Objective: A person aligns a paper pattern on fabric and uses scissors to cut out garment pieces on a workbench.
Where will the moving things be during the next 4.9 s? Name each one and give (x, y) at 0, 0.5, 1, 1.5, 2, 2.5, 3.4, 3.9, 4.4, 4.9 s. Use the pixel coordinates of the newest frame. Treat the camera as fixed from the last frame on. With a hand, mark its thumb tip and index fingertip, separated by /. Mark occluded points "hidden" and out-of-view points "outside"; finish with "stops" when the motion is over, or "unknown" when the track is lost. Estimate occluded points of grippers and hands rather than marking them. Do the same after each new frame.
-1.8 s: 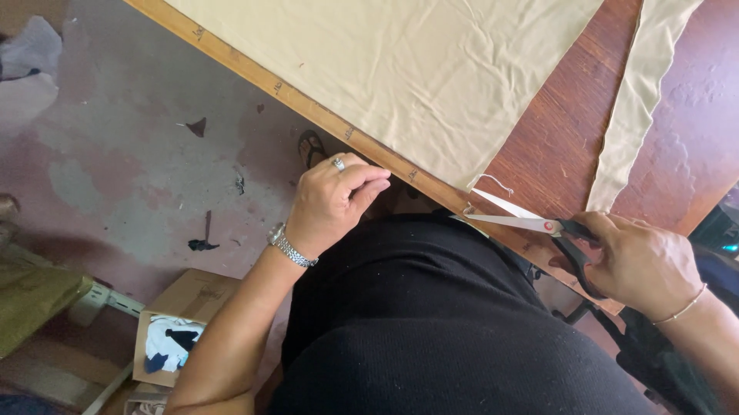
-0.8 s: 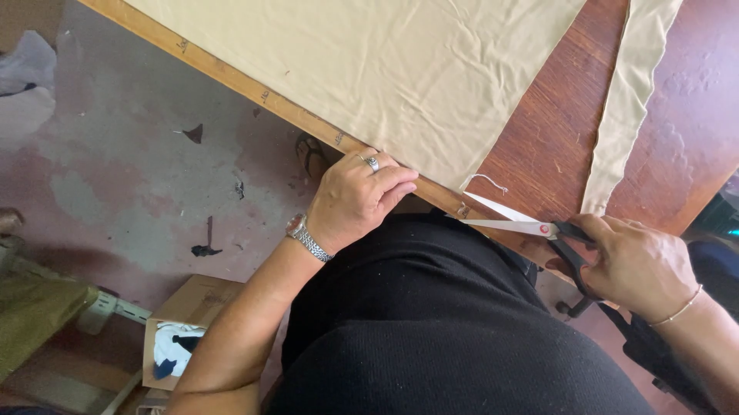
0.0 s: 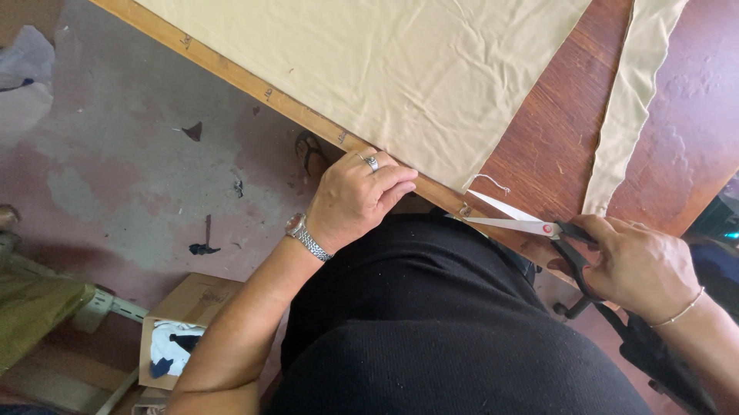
black-handled scissors: (548, 229) (549, 228) (544, 224) (543, 217) (540, 220) (494, 206) (457, 196) (444, 185) (426, 177) (410, 167)
left hand: (414, 179)/(411, 177) (413, 180)/(411, 177) (416, 176)/(412, 176) (466, 141)/(480, 126) (473, 171)/(519, 104) (477, 179)/(532, 100) (472, 158)/(527, 85) (423, 107)/(469, 67) (419, 110)/(468, 67) (417, 111)/(469, 67)
right hand: (581, 250)/(580, 226) (582, 251)/(580, 224) (591, 253)/(578, 223) (576, 245)/(577, 214) (582, 249)/(580, 217) (519, 235)/(535, 192) (485, 230)/(502, 193) (475, 219)/(495, 196) (456, 213)/(478, 188) (437, 198)/(458, 179)

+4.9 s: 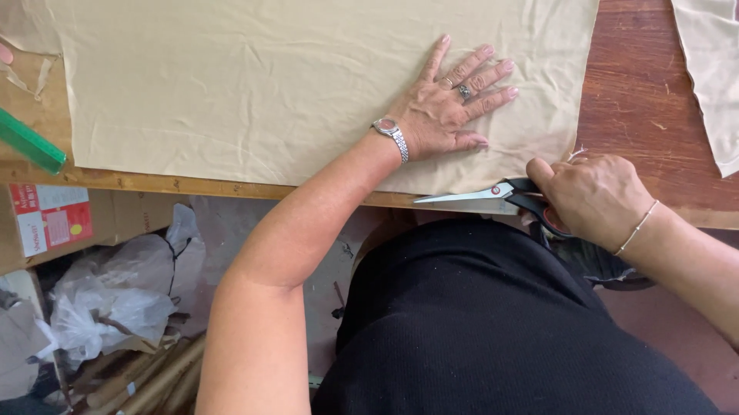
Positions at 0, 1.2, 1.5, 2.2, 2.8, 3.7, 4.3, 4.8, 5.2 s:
black-handled scissors: (502, 190) (576, 227) (592, 223) (609, 200) (592, 191) (576, 203) (563, 198) (566, 195) (544, 197)
large beige fabric piece: (323, 90) (323, 90) (323, 90) (406, 114) (410, 127) (420, 123) (421, 115) (418, 113) (416, 110)
left hand: (487, 146)/(518, 91) (399, 186)/(397, 193) (427, 190)/(430, 193) (445, 197)/(446, 204) (450, 219)/(439, 238) (426, 205)/(431, 211) (425, 204)/(426, 211) (420, 208)/(422, 213) (420, 208)/(422, 211)
right hand: (542, 206)/(555, 181) (607, 264)/(624, 216) (616, 271)/(621, 216) (639, 242)/(620, 210) (603, 223)/(617, 195) (596, 243)/(584, 219) (580, 236)/(583, 220) (590, 234)/(587, 219) (565, 232)/(573, 224)

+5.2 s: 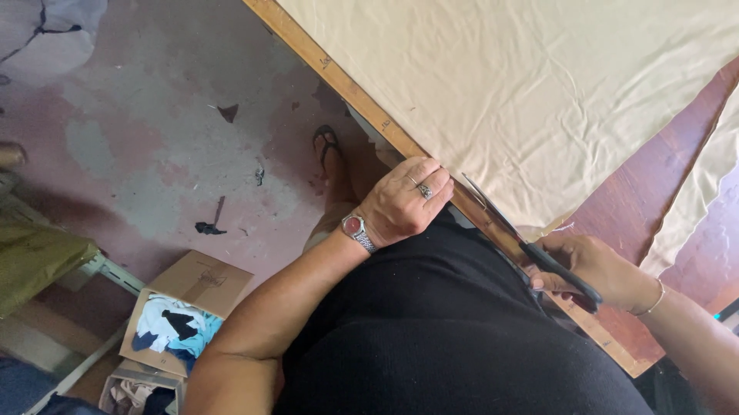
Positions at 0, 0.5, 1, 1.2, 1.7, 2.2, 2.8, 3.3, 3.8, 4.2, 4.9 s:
black-handled scissors: (524, 243) (521, 236) (514, 227) (510, 221) (502, 212) (509, 220) (527, 244) (519, 230) (515, 220) (486, 194) (464, 172)
large beige fabric piece: (525, 86) (521, 81) (507, 55) (507, 55) (507, 55) (507, 55) (511, 51) (510, 58) (510, 51) (507, 38) outside
left hand: (453, 177)/(449, 182) (450, 177)/(446, 182) (433, 181)/(428, 186) (417, 176)/(411, 184) (409, 169)/(403, 175) (407, 151)/(407, 127) (392, 103)/(393, 113) (438, 154)/(444, 175) (442, 157)/(445, 177) (438, 162)/(442, 180) (434, 162)/(440, 172)
right hand: (524, 280)/(526, 278) (526, 272)/(522, 268) (520, 264)/(519, 261) (516, 258)/(518, 257) (508, 249)/(510, 246) (517, 258)/(514, 254) (539, 287)/(527, 279) (524, 270)/(524, 266) (520, 257)/(518, 252) (484, 233)/(508, 231) (466, 210)/(482, 211)

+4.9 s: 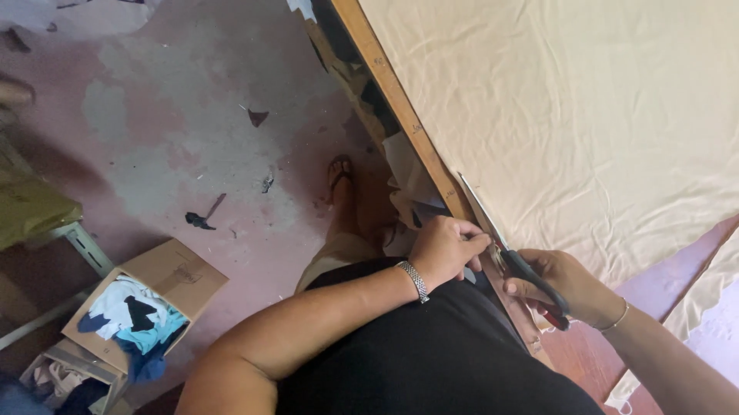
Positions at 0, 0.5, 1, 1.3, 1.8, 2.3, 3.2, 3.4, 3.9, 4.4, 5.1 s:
black-handled scissors: (507, 251) (497, 232) (493, 217) (491, 215) (490, 201) (481, 192) (470, 172) (462, 156) (469, 198) (423, 171) (423, 154)
large beige fabric piece: (572, 121) (573, 107) (573, 101) (573, 94) (577, 93) (573, 89) (582, 77) (584, 76) (552, 69) (552, 69) (526, 37)
left hand: (488, 238)/(489, 247) (485, 241)/(484, 238) (490, 241)/(486, 239) (488, 242)/(486, 240) (494, 238)/(486, 255) (486, 239)/(488, 241) (487, 241)/(491, 242) (488, 243)/(491, 244) (423, 197)/(415, 197) (385, 50)/(383, 53) (382, 26)/(377, 33)
right hand: (505, 287)/(514, 289) (490, 265)/(499, 269) (487, 248)/(500, 261) (488, 245)/(501, 264) (493, 234)/(498, 244) (474, 225)/(492, 235) (460, 196)/(477, 213) (449, 186)/(468, 201) (454, 226)/(470, 234) (397, 195)/(408, 216) (395, 172)/(409, 189)

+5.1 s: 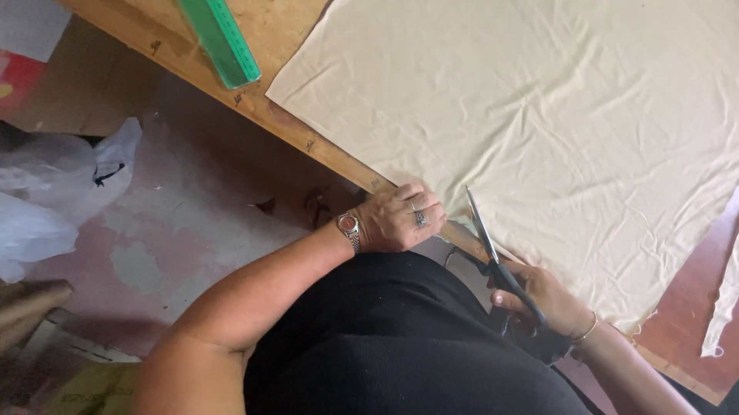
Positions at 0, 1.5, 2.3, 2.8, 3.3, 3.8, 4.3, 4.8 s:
black-handled scissors: (495, 262) (504, 247) (674, 254) (533, 254) (516, 259) (497, 238) (496, 232) (484, 216)
large beige fabric piece: (531, 127) (522, 109) (531, 124) (518, 128) (511, 118) (514, 108) (512, 102) (512, 96)
left hand: (446, 220)/(439, 219) (466, 233)/(456, 220) (400, 143)/(387, 77) (456, 193)/(457, 192) (460, 198)/(456, 199) (460, 200)/(454, 205) (454, 205)/(451, 205) (449, 207)/(446, 207)
right hand: (486, 294)/(496, 292) (509, 282)/(516, 282) (627, 259)/(690, 256) (529, 294)/(526, 258) (525, 294)/(522, 290) (495, 275)/(504, 273) (492, 267)/(502, 257) (479, 251)/(492, 247)

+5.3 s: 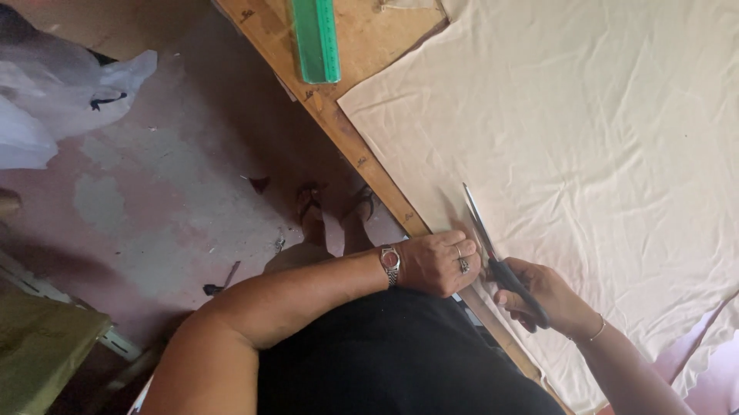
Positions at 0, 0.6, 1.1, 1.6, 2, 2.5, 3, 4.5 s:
black-handled scissors: (492, 258) (485, 228) (473, 206) (458, 184) (445, 156) (453, 173) (386, 175) (368, 112)
large beige fabric piece: (572, 173) (577, 154) (578, 143) (592, 120) (592, 104) (593, 113) (593, 113) (564, 122)
left hand: (479, 265)/(469, 266) (477, 270)/(467, 270) (472, 273)/(465, 269) (477, 269)/(464, 270) (481, 271)/(462, 271) (452, 220)/(427, 212) (371, 65)/(366, 54) (383, 64)/(372, 79)
right hand: (483, 296)/(495, 295) (477, 266)/(493, 265) (471, 246)/(486, 246) (464, 220)/(469, 223) (447, 186)/(462, 198) (449, 212)/(465, 214) (355, 199)/(365, 218) (332, 105)/(332, 137)

